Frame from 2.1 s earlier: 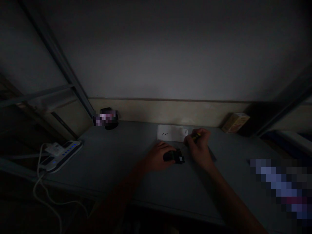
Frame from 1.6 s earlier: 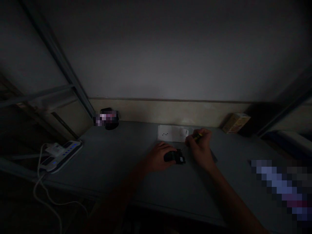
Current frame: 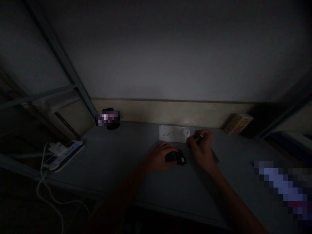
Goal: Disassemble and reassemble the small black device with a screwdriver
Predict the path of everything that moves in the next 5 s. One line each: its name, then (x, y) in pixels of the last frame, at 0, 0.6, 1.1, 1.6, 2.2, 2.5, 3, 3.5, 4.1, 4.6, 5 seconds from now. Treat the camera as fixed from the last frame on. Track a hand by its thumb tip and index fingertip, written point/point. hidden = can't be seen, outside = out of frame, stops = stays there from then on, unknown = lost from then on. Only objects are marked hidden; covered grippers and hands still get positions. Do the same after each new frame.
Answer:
left hand: (177, 163)/(181, 153) (177, 164)/(182, 154) (178, 164)/(181, 153) (179, 164)/(182, 153) (185, 165)/(187, 151) stops
right hand: (189, 138)/(199, 135) (189, 137)/(199, 135) (190, 136)/(200, 135) (190, 135)/(190, 135) (193, 133)/(193, 127) (194, 132)/(191, 132) (197, 131)/(192, 128) (197, 133)/(194, 133) (197, 131)/(195, 132) (199, 131)/(196, 130) (199, 131)/(197, 133)

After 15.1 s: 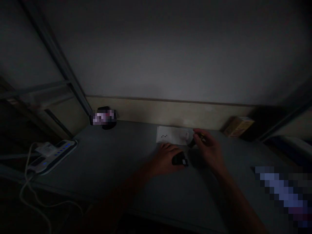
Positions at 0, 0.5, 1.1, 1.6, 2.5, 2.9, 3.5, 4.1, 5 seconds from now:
left hand: (184, 169)/(185, 154) (184, 168)/(185, 154) (184, 169)/(186, 153) (184, 169)/(187, 155) (183, 169)/(181, 160) stops

